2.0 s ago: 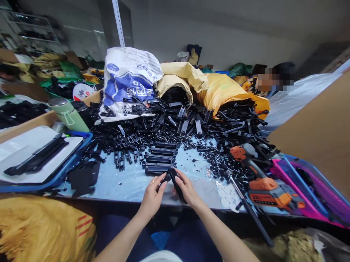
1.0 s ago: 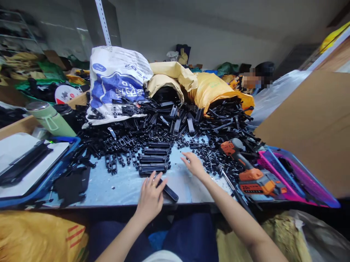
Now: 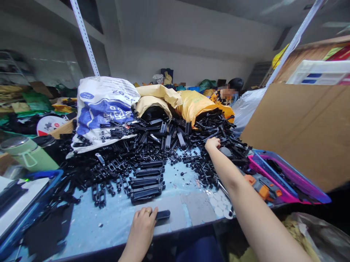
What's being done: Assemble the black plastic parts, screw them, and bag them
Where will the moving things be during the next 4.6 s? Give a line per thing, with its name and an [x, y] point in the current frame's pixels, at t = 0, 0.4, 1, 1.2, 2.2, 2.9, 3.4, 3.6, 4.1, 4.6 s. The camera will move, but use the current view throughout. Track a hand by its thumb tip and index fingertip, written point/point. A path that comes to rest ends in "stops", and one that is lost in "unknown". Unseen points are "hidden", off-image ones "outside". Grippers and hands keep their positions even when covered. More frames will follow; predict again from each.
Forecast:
long black plastic arm: hidden [165, 192] [173, 226] [173, 223] [178, 219] stops
left hand: [152, 218]/[158, 209] [159, 201]/[160, 188] [164, 218]/[170, 211] [171, 228]/[170, 209] [123, 177]/[123, 178] [189, 175]/[187, 171] [138, 205]/[137, 210] [142, 206]/[140, 211] [144, 213]/[147, 204] [146, 212]/[149, 204]
right hand: [205, 142]/[208, 140] [171, 189]/[166, 178] [183, 228]/[184, 221] [180, 229]/[184, 222] [184, 219]/[185, 213] [188, 191]/[187, 190] [180, 173]/[177, 171] [178, 189]/[174, 188] [173, 207]/[171, 208] [174, 213]/[168, 208]

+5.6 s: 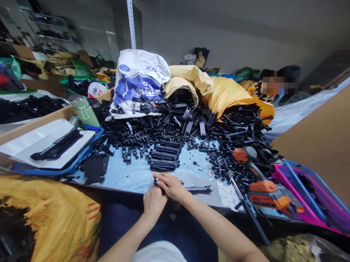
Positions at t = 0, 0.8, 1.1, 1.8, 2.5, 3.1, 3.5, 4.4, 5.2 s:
orange and grey cordless drill: [262, 180] [262, 180] [262, 180] [261, 175] [217, 152] [181, 133] [179, 137] [171, 149] [191, 143]
black plastic channel housing: [170, 183] [177, 186] hidden hidden hidden hidden hidden hidden hidden
long black plastic arm: [197, 189] [187, 195] hidden hidden hidden hidden hidden hidden hidden
batch of black plastic assemblies: [165, 156] [165, 156] [165, 156] [165, 160] [156, 166] stops
left hand: [165, 190]/[161, 195] [175, 190]/[174, 182] [181, 202]/[178, 208] [176, 163]/[169, 153] [185, 160]/[177, 148] [186, 161]/[178, 149] [187, 162]/[178, 149] [183, 175]/[174, 160] [180, 183]/[175, 163]
right hand: [158, 184]/[153, 176] [180, 196]/[184, 183] [202, 209]/[202, 214] [245, 161]/[256, 157] unknown

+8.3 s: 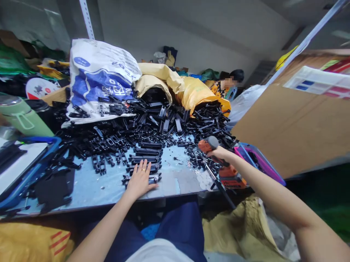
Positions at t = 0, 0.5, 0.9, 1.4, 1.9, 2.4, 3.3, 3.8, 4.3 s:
batch of black plastic assemblies: [145, 162] [145, 162] [145, 168] [146, 169] [145, 181] [115, 201] outside stops
frayed yellow woven sack with red stripes: [36, 244] [36, 244] [36, 244] [36, 244] [36, 244] [36, 244] outside hidden hidden
right hand: [207, 156]/[204, 152] [210, 145]/[216, 145] [154, 148]/[149, 146] [147, 167]/[142, 150] [143, 170]/[140, 163] [110, 184]/[103, 181] outside outside outside

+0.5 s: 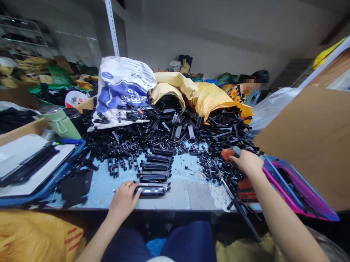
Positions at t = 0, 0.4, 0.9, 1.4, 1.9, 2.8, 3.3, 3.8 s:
orange and grey cordless drill: [244, 172] [246, 179] stops
batch of black plastic assemblies: [155, 172] [154, 175] [155, 176] [154, 189] [123, 206] outside stops
frayed yellow woven sack with red stripes: [38, 237] [38, 237] [38, 237] [38, 237] [38, 237] outside hidden hidden
left hand: [142, 189]/[141, 184] [143, 196]/[140, 192] [152, 193]/[155, 196] [147, 184]/[150, 183] [91, 212]/[99, 205] unknown
right hand: [226, 156]/[233, 156] [164, 155]/[159, 152] [156, 174]/[153, 156] [152, 177]/[151, 169] [120, 189]/[115, 184] outside outside outside

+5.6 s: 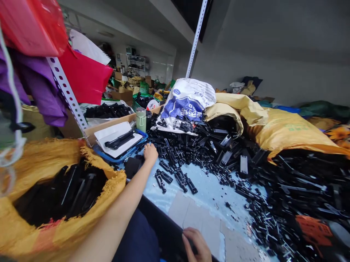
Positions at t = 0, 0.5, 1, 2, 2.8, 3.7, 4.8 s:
metal hammer with black grip: hidden hidden outside outside outside [274, 261] [278, 256]
handful of black plastic links: [150, 146] [156, 149] [162, 153] [174, 159] [169, 155] stops
short black ball-end link: hidden hidden hidden hidden [190, 158] [194, 199] [190, 194]

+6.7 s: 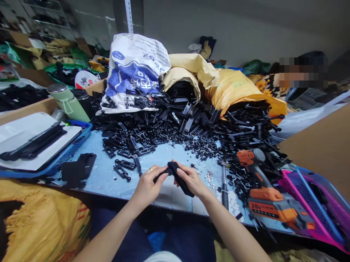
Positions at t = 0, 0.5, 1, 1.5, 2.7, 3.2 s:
short black ball-end link: [161, 175] [163, 168] [161, 172] [163, 196] [159, 197] [160, 200]
black plastic channel housing: [182, 180] [172, 169] [168, 175] [172, 181] [166, 181] [170, 182]
left hand: [166, 174]/[169, 168] [164, 174]/[165, 162] [159, 175]/[162, 165] [162, 180]/[170, 174] [165, 179]/[166, 168] [173, 177]/[174, 167]
right hand: [177, 170]/[171, 161] [172, 176]/[169, 160] [167, 179]/[166, 165] [226, 137]/[226, 134] unknown

